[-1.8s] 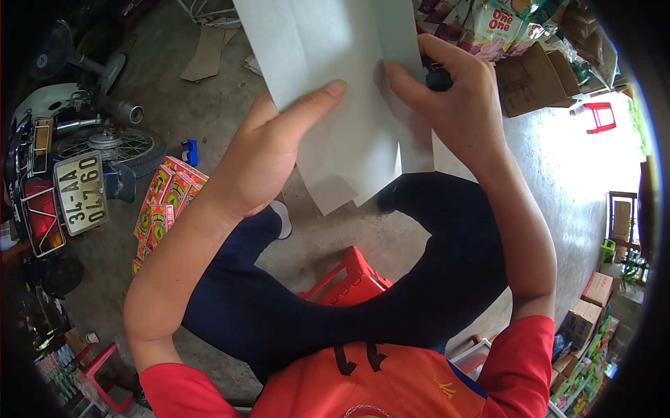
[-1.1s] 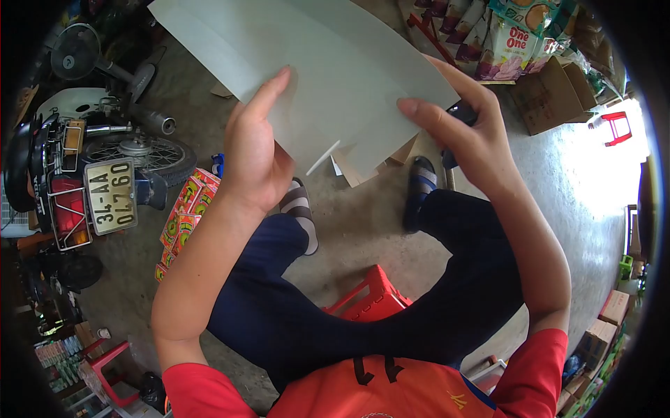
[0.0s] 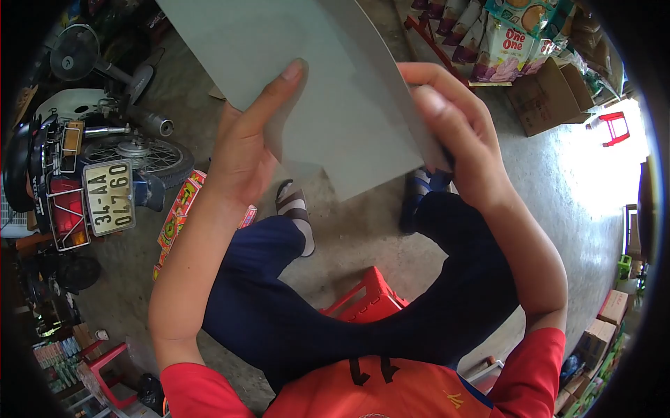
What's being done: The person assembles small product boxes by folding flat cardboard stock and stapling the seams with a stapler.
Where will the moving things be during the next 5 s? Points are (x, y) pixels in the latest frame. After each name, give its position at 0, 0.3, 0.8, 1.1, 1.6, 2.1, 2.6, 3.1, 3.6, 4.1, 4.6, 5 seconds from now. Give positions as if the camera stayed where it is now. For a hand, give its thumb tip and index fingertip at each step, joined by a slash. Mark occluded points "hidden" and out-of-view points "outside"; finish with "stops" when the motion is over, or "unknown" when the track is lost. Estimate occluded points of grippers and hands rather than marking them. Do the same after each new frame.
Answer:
red printed cardboard box blank with white inside: (309, 84) (310, 87) (342, 54) (340, 131) (354, 156) (338, 148) (346, 156) (350, 157) (357, 157) (361, 164) (354, 162) (352, 156)
dark blue stapler: (444, 167) (437, 170) (469, 110) (446, 139) (424, 164) (432, 151) (428, 158) (431, 156) (430, 155) (424, 157) (426, 150) (424, 149)
left hand: (297, 67)/(297, 53) (304, 70)/(303, 56) (194, 59)/(142, 49) (351, 147)/(363, 112) (357, 165)/(360, 150) (333, 161)/(341, 140) (346, 169)/(348, 153) (341, 167)/(345, 151) (339, 169)/(341, 149) (344, 175)/(343, 158) (340, 171)/(334, 155) (335, 166)/(332, 152)
right hand: (419, 91)/(381, 81) (391, 107)/(374, 122) (425, 101)/(428, 92) (409, 142)/(412, 131) (391, 166)/(397, 152) (399, 153)/(395, 138) (392, 161)/(395, 150) (395, 159)/(399, 151) (397, 157)/(399, 147) (393, 160)/(392, 152) (389, 156)/(389, 149) (389, 157)/(391, 149)

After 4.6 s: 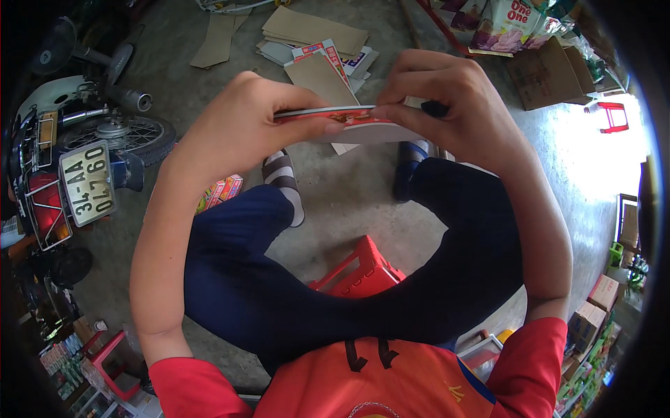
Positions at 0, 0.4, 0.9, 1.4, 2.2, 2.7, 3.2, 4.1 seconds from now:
red printed cardboard box blank with white inside: (348, 120) (345, 113) (345, 115) (337, 119) (342, 118) (343, 62) (378, 105) (345, 174)
dark blue stapler: (434, 109) (432, 107) (434, 106) (428, 107) (427, 107) (465, 63) (496, 76) hidden
left hand: (331, 131)/(323, 114) (325, 126)/(321, 110) (315, 123)/(311, 109) (310, 120)/(305, 108) (308, 109)/(315, 94) (236, 16)/outside (303, 90)/(311, 71) (311, 130)/(306, 119)
right hand: (390, 114)/(390, 105) (390, 114)/(391, 106) (393, 109)/(397, 102) (388, 111)/(390, 102) (381, 116)/(381, 104) (412, 55)/(400, 49) outside (354, 169)/(366, 164)

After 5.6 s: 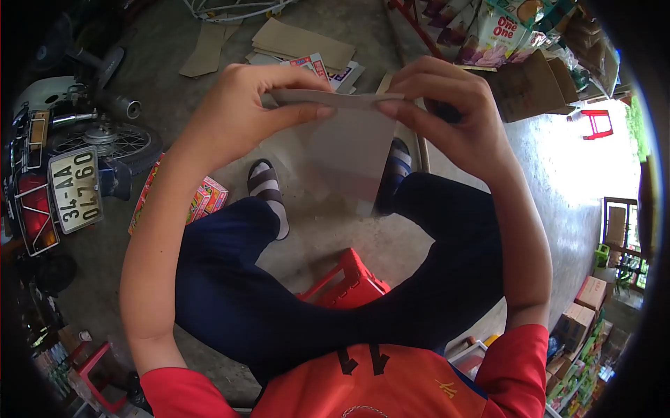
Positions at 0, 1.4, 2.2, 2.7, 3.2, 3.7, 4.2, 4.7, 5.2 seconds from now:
red printed cardboard box blank with white inside: (345, 136) (348, 97) (349, 99) (366, 109) (346, 106) (339, 102) (372, 93) (367, 77) (350, 73)
dark blue stapler: (442, 110) (436, 101) (455, 94) (467, 89) (435, 105) (407, 122) (456, 90) (424, 111) (395, 136)
left hand: (324, 108)/(325, 81) (296, 26)/(310, 34) (286, 26)/(311, 26) (371, 76)/(387, 75) (292, 43)/(330, 45) (304, 62)/(320, 51) (370, 92)/(375, 62) (373, 97)/(368, 54) (357, 76)/(358, 43)
right hand: (394, 112)/(393, 99) (385, 87)/(388, 46) (404, 89)/(406, 66) (419, 79)/(422, 72) (390, 103)/(397, 58) (375, 117)/(389, 55) (418, 66)/(417, 34) (389, 108)/(396, 39) (364, 140)/(383, 51)

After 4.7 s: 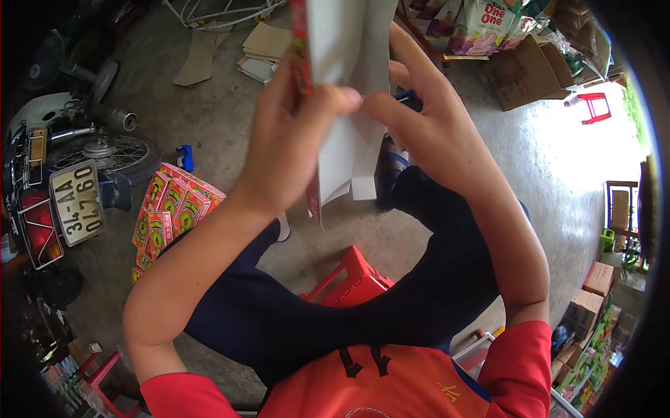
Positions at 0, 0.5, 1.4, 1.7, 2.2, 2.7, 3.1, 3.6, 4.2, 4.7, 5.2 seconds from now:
red printed cardboard box blank with white inside: (343, 73) (326, 70) (321, 85) (330, 85) (318, 84) (322, 64) (306, 79) (316, 59) (258, 81) (263, 88) (264, 76)
dark blue stapler: (406, 101) (378, 129) (419, 92) (413, 97) (406, 108) (396, 123) (413, 103) (397, 120) (396, 132) (401, 144) (409, 150)
left hand: (348, 91)/(344, 50) (328, 72)/(331, 40) (267, 24)/(308, 26) (327, 57)/(339, 47) (295, 42)/(323, 48) (334, 69)/(348, 56) (271, 22)/(300, 23) (325, 64)/(335, 43) (173, 30)/(224, 17) (159, 27)/(239, 1) (184, 29)/(250, 19)
right hand: (368, 102)/(373, 33) (347, 136)/(361, 46) (387, 91)/(372, 50) (379, 95)/(378, 26) (372, 106)/(366, 39) (373, 111)/(359, 33) (373, 100)/(365, 47) (371, 103)/(351, 19) (358, 136)/(337, 38) (367, 146)/(323, 46) (375, 65)/(346, 54)

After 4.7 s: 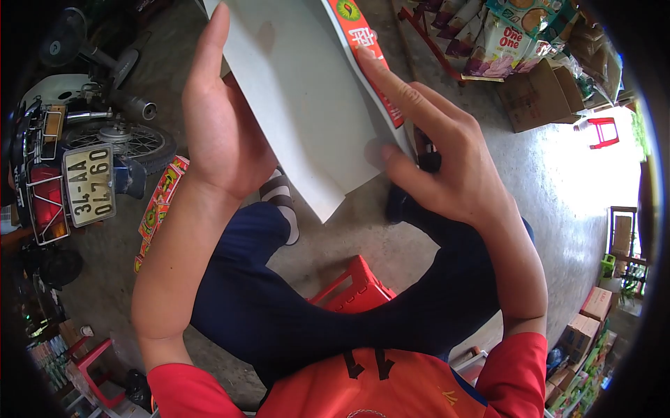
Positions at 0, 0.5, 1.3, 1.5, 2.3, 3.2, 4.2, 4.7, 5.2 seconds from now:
red printed cardboard box blank with white inside: (309, 94) (312, 82) (331, 83) (341, 115) (364, 131) (361, 117) (373, 135) (367, 123) (355, 113)
dark blue stapler: (428, 159) (435, 164) hidden hidden hidden (446, 148) (438, 149) (434, 150) (433, 144)
left hand: (212, 18)/(290, 7) (240, 25)/(299, 26) (186, 6)/outside (347, 124)/(366, 90) (337, 140)/(351, 125) (326, 126)/(346, 109) (347, 151)/(359, 138) (343, 138)/(353, 120) (318, 125)/(335, 104)
right hand: (397, 158)/(367, 63) (415, 87)/(386, 72) (418, 118)/(420, 114) (408, 135)/(413, 136) (389, 151)/(403, 142) (410, 142)/(413, 126) (396, 151)/(400, 139) (404, 141)/(406, 127) (401, 132)/(405, 118)

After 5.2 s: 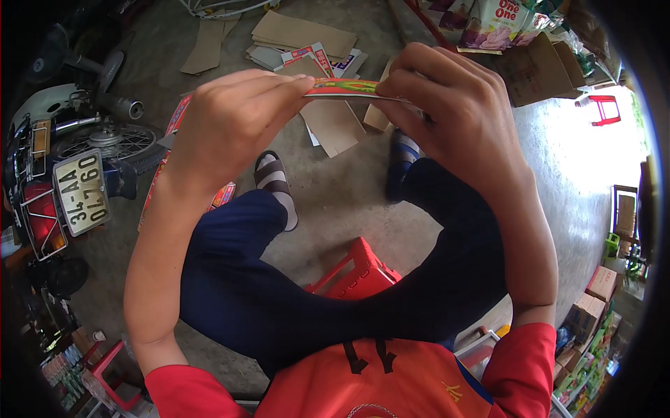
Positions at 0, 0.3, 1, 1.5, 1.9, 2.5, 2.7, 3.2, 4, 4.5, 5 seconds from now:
red printed cardboard box blank with white inside: (335, 88) (340, 81) (335, 84) (343, 93) (335, 96) (335, 104) (355, 83) (333, 103) (366, 126) (368, 147) (372, 147)
dark blue stapler: (427, 117) hidden hidden hidden hidden hidden (447, 78) (422, 71) (464, 66) stops
left hand: (296, 105)/(312, 80) (297, 99)/(312, 76) (276, 94)/(293, 73) (300, 106)/(321, 87) (308, 111)/(329, 92) (285, 109)/(305, 78) (265, 63)/(243, 6) (310, 66)/(308, 24) (337, 80)/(326, 8) (322, 45)/(336, 40) (334, 85)/(346, 40)
right hand: (389, 105)/(393, 90) (395, 99)/(402, 89) (391, 97)/(398, 90) (374, 113)/(378, 99) (370, 117)/(362, 98) (362, 112)/(369, 103) (395, 65)/(391, 64) (363, 56)/(388, 21) (444, 61)/(396, 2) (424, 40)/outside (421, 36)/(412, 19)

